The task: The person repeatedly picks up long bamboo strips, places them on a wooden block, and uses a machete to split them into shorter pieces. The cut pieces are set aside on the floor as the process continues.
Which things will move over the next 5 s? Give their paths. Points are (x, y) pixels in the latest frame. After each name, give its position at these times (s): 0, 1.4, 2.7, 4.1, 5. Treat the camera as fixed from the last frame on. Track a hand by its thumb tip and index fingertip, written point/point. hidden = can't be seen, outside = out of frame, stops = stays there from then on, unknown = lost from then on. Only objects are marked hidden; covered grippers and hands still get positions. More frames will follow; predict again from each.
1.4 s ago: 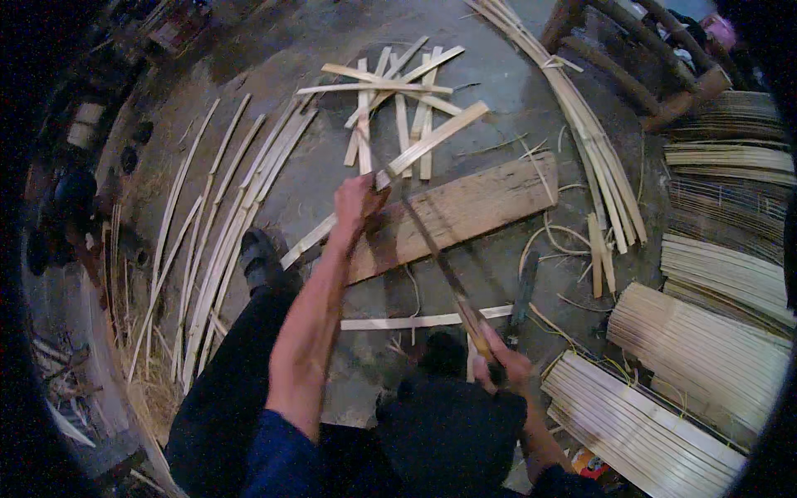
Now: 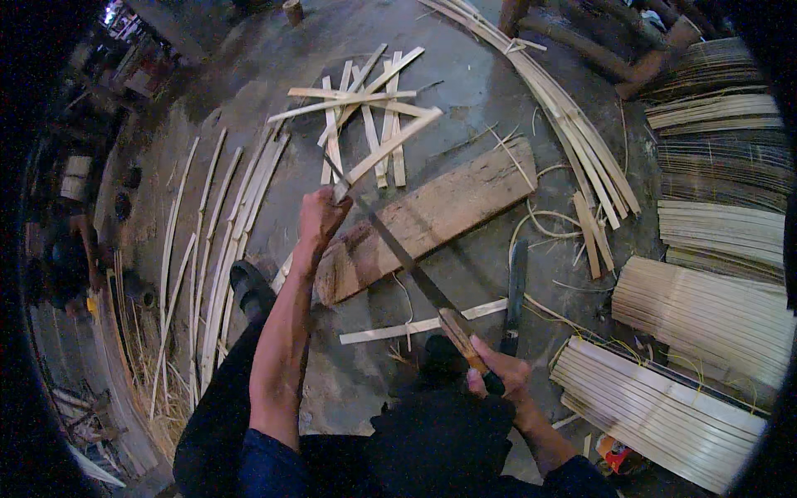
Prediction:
hand saw: (417, 274) (554, 232) stops
medium bamboo strip: (346, 183) (345, 113) (345, 113) (345, 113) hidden
thin pale bamboo slat: (423, 325) (423, 325) (423, 325) (552, 273) (537, 250)
short bamboo offcut: hidden hidden (465, 273) (573, 248) (566, 249)
bunch of long bamboo strips: (239, 230) (239, 230) (239, 230) (239, 230) (233, 278)
left hand: (350, 205)/(334, 204) (240, 210)/(247, 187) (354, 342)/(364, 328) (318, 318)/(321, 311) (238, 295)/(221, 289)
right hand: (463, 356)/(467, 324) (474, 214)/(479, 200) (473, 294)/(470, 295) (545, 298)/(538, 298) (512, 280)/(517, 265)

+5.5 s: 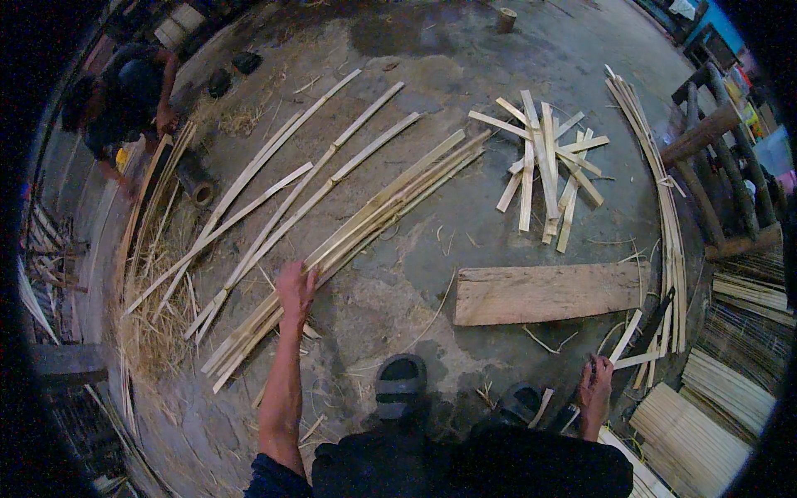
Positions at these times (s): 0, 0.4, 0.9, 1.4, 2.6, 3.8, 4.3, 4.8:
thin pale bamboo slat: (616, 352) (617, 349) (617, 346) (618, 346) (620, 370) stops
bunch of long bamboo strips: (342, 243) (332, 257) (343, 237) stops
long bamboo strip: (286, 205) (286, 205) (287, 228) (304, 230) (442, 230) (470, 303) (473, 298) (462, 309)
long narrow bamboo strip: (296, 214) (296, 214) (297, 223) (316, 222) stops
flat bamboo slat: hidden hidden hidden hidden (546, 161) (676, 311) (572, 320) (527, 286)
left hand: (316, 273)/(305, 263) (310, 266)/(300, 260) (286, 243)/(276, 227) (295, 256)/(288, 251) (357, 290)/(349, 278) (394, 329)/(391, 310) (431, 314)/(429, 296) (449, 317)/(444, 298)
right hand: (591, 367)/(595, 357) (586, 363)/(590, 354) (593, 369)/(597, 359) (586, 349)/(590, 340) (534, 211)/(528, 195) (712, 360)/(714, 357) (658, 279)/(651, 275) (614, 256)/(611, 256)

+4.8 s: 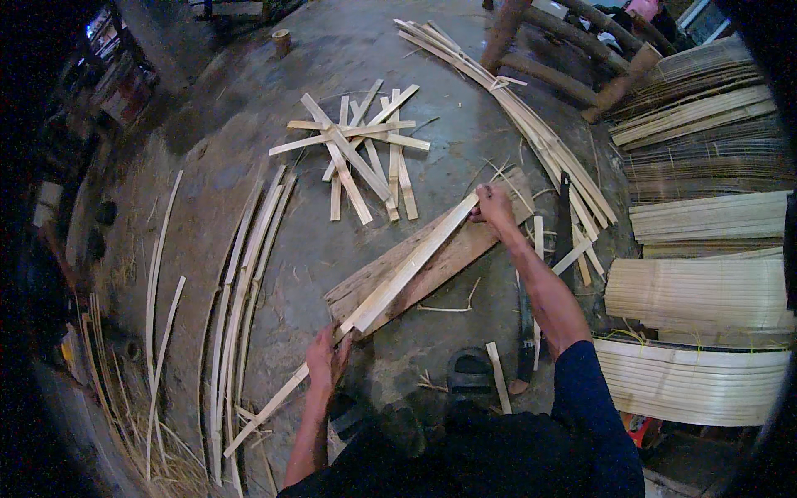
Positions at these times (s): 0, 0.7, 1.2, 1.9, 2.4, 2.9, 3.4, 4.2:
hand saw: (563, 234) (563, 234) (563, 234) (563, 234) (563, 234) (563, 234) (563, 234) (571, 254)
long bamboo strip: (346, 327) (344, 333) (339, 336) (348, 330) (348, 329) (355, 310) (343, 179) (391, 223)
flat bamboo slat: (415, 264) (415, 259) (409, 262) (426, 255) (431, 249) (435, 248) (440, 264) (440, 264)
left hand: (349, 338)/(335, 324) (360, 328)/(340, 321) (356, 314)/(345, 323) (353, 323)/(351, 330) (359, 321)/(355, 325) (346, 318)/(338, 321) (300, 243)/(293, 266) (408, 216)/(396, 225)
right hand: (478, 186)/(479, 187) (479, 185)/(482, 187) (449, 205)/(461, 185) (384, 302)/(399, 274) (384, 300)/(402, 274) (387, 301)/(387, 272) (539, 358)/(548, 346) (574, 345)/(572, 336)

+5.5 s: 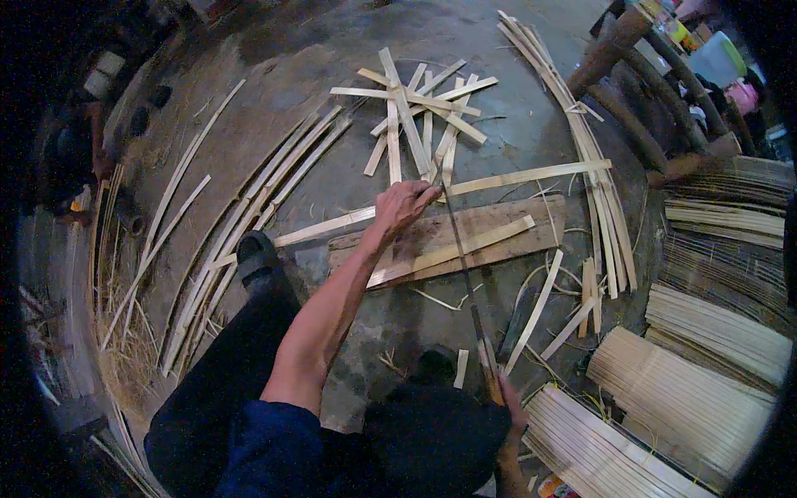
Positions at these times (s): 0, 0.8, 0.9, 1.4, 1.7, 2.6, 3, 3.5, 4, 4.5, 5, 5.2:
hand saw: (471, 293) (488, 245) (557, 271) (576, 251) stops
long bamboo strip: (405, 202) (325, 199) (275, 171) (293, 119) (339, 230) (356, 247) (361, 243) (384, 241) (386, 244) (373, 234) (380, 232) (384, 230)
left hand: (438, 193)/(431, 193) (456, 159)/(443, 162) (461, 60)/(443, 59) (120, 52)/(141, 46) (186, 232)/(189, 228) (247, 266)/(250, 261) (247, 261)/(249, 261) (249, 262)/(248, 260) (250, 262)/(248, 259) (240, 268)/(238, 263) (249, 272)/(247, 268) (253, 273)/(252, 270)
right hand: (487, 374)/(496, 347) (506, 340)/(519, 313) (544, 334)/(563, 314) (497, 202)/(498, 192) (471, 162)/(478, 164) (376, 252)/(369, 233) (371, 250)/(367, 234) (420, 224)/(424, 219) (415, 238)/(424, 232) (392, 218)/(412, 221) (395, 222)/(408, 218) (399, 220)/(412, 215)

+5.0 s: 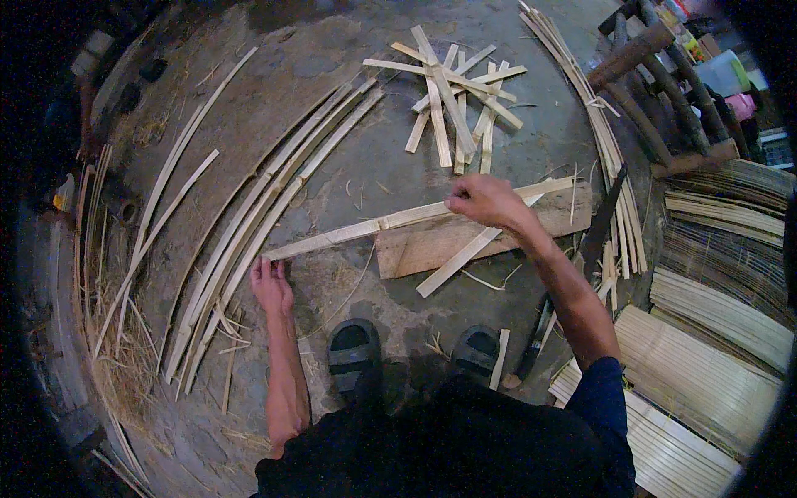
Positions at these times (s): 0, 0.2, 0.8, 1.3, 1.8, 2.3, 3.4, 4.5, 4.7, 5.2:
hand saw: (598, 234) (598, 234) (598, 234) (585, 238) (636, 233) (503, 227) (510, 229) (613, 263) (608, 262) (597, 254)
long bamboo strip: (423, 213) (430, 213) (482, 228) (516, 175) (499, 173) (493, 165) (483, 160) (595, 182) (595, 182) hidden
flat bamboo slat: (479, 243) (479, 243) (479, 243) (479, 243) (479, 243) (479, 243) (479, 243) (479, 243) (477, 222) (468, 157)
left hand: (264, 259)/(260, 256) (270, 261)/(267, 258) (438, 222)/(429, 207) (428, 187)/(409, 183) (445, 178)/(432, 170) (445, 178)/(433, 172) (432, 167)/(420, 169) (482, 211)/(491, 172) (463, 249)/(473, 214) (443, 141)/(458, 110)
right hand: (450, 202)/(459, 199) (454, 201)/(463, 197) (450, 210)/(460, 202) (546, 312)/(560, 294) (606, 315)/(611, 311) (514, 308)/(529, 275) (513, 317)/(527, 282) (572, 325)/(587, 313) (554, 324)/(574, 310) (550, 311)/(559, 300)

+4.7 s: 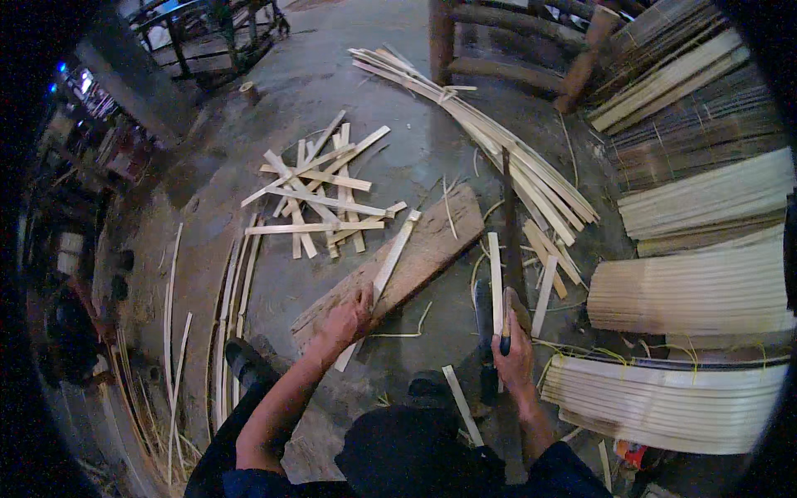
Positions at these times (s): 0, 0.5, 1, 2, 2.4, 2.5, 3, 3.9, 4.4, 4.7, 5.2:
hand saw: (512, 249) (496, 249) (463, 318) stops
flat bamboo slat: (380, 284) (369, 223) (369, 223) (377, 192) (446, 225) (437, 247) (513, 245) (453, 264) (420, 263) (391, 284) (352, 325)
long wide bamboo strip: hidden hidden (219, 342) (270, 353) (276, 343) (267, 339) (201, 241) (346, 309) (339, 319) (333, 319) (345, 326)
left hand: (370, 316)/(363, 283) (294, 249)/(290, 219) (223, 356)/(218, 353) (274, 366)/(265, 356) (280, 356)/(273, 337) (268, 345)/(262, 329) (86, 258)/(96, 250) (238, 383)/(249, 374) (262, 374)/(257, 379) (253, 382)/(251, 392) (279, 374)/(273, 370)
right hand: (496, 338)/(512, 313) (490, 325)/(496, 309) (355, 269)/(352, 257) (313, 219)/(316, 212) (419, 180)/(460, 137) (419, 201)/(441, 172) (511, 196)/(496, 191) (377, 286)/(370, 272) (342, 299)/(327, 281) (314, 328)/(297, 312) (285, 361)/(272, 352)

